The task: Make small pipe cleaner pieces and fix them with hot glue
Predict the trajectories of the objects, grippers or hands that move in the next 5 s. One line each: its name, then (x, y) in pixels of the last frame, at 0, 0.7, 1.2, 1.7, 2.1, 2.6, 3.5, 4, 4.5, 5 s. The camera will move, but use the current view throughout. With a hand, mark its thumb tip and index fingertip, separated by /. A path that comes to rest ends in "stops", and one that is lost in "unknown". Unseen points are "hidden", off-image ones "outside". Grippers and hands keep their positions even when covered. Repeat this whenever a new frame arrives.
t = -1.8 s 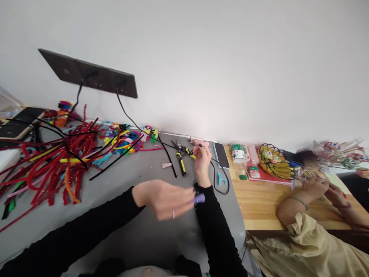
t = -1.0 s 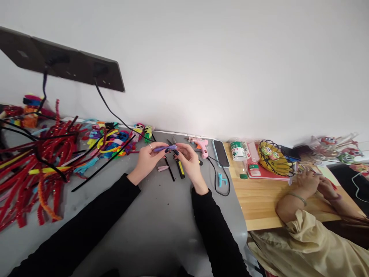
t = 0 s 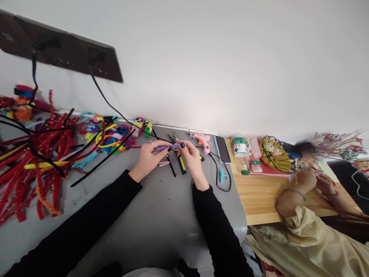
right hand: (179, 144)/(175, 145) (178, 146)/(176, 147) (175, 149)/(175, 147) (177, 149)/(175, 146) (177, 148)/(176, 146) (173, 150)/(172, 149) (178, 148)/(178, 150) stops

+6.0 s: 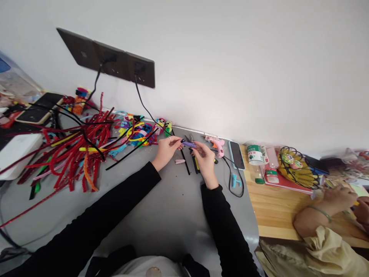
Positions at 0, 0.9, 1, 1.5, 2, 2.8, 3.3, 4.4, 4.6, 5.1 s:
left hand: (183, 140)/(184, 143) (186, 145)/(189, 147) (186, 145)/(188, 146) (187, 145)/(188, 147) (186, 144)/(187, 146) (186, 143)/(187, 146) (186, 145)/(188, 146) (186, 148)/(190, 146) (186, 147)/(188, 146) (189, 147)/(187, 146)

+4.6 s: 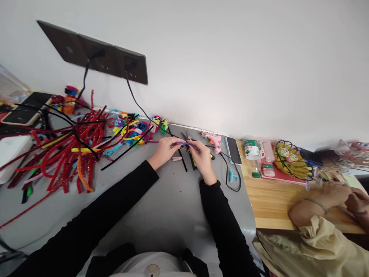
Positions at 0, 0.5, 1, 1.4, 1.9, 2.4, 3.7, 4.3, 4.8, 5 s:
small purple pipe cleaner piece: (184, 143) (184, 142) (184, 142) (184, 143) (187, 144) (183, 138) (181, 136) (180, 138) stops
pink hot glue gun: (213, 139) (213, 139) (213, 139) (213, 139) (213, 139) (211, 138) (203, 134) stops
left hand: (182, 144)/(185, 143) (185, 143)/(184, 142) (185, 144)/(185, 141) (186, 146)/(187, 143) (184, 149)/(190, 140) (180, 138)/(180, 137) (179, 138)/(179, 135) stops
right hand: (190, 146)/(185, 142) (189, 145)/(185, 144) (189, 145)/(186, 145) (190, 145)/(187, 145) (192, 144)/(189, 142) (208, 141)/(209, 135) (201, 142)/(209, 139) stops

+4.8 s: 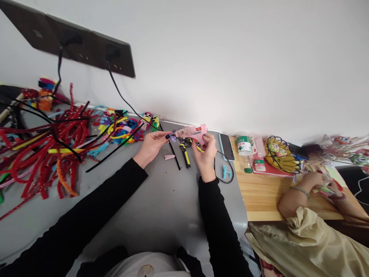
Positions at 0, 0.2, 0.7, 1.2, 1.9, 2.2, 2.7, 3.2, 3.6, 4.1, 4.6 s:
small purple pipe cleaner piece: (171, 137) (170, 137) (170, 136) (169, 136) (169, 135) (169, 135) (171, 135) (177, 143) (177, 146) stops
pink hot glue gun: (193, 133) (193, 133) (193, 133) (195, 133) (197, 133) (199, 133) (206, 129) (199, 136) (203, 137) stops
left hand: (171, 136)/(170, 133) (170, 136)/(169, 133) (169, 135)/(167, 133) (169, 135)/(167, 132) (169, 135)/(166, 132) (168, 134)/(166, 131) (169, 135)/(167, 133) (176, 141)/(173, 139) (176, 143)/(176, 143) (178, 143)/(178, 145) (179, 145)/(179, 145)
right hand: (194, 141)/(200, 138) (194, 141)/(200, 139) (196, 141)/(199, 140) (197, 141)/(201, 141) (201, 141)/(204, 140) (202, 140)/(205, 140) (204, 138)/(210, 137) (189, 143)/(196, 133) (175, 151)/(176, 143) (179, 147)/(179, 148) (179, 147)/(179, 150)

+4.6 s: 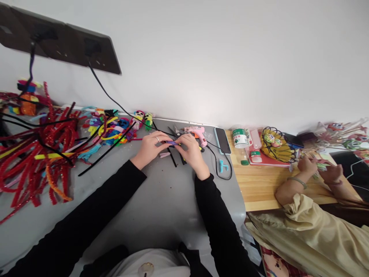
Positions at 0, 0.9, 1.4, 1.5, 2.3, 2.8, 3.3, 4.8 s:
small purple pipe cleaner piece: (171, 143) (171, 147) (172, 146) (172, 145) (173, 143) (173, 142) (173, 142) (168, 135)
left hand: (173, 142)/(173, 142) (171, 142)/(171, 146) (172, 143)/(170, 146) (172, 143)/(170, 146) (171, 141)/(173, 142) (171, 142)/(171, 142) (172, 142)/(172, 142) (165, 135)/(165, 135)
right hand: (174, 144)/(174, 147) (170, 148)/(171, 147) (173, 145)/(172, 149) (173, 145)/(172, 149) (174, 143)/(172, 143) (175, 143)/(173, 145) (176, 143)/(174, 145) (185, 157)/(191, 146)

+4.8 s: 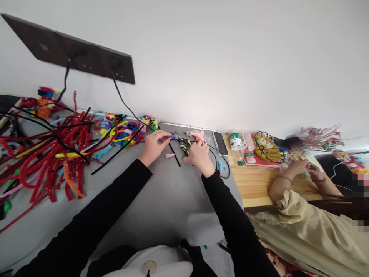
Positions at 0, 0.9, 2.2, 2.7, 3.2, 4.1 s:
yellow and black pliers: (186, 146) (183, 159) (185, 158) (186, 157) (185, 158) (182, 158)
right hand: (187, 158)/(193, 148) (178, 169)/(185, 163) (180, 166)/(184, 164) (181, 165)/(184, 163) (180, 166)/(184, 164) (178, 166)/(183, 165)

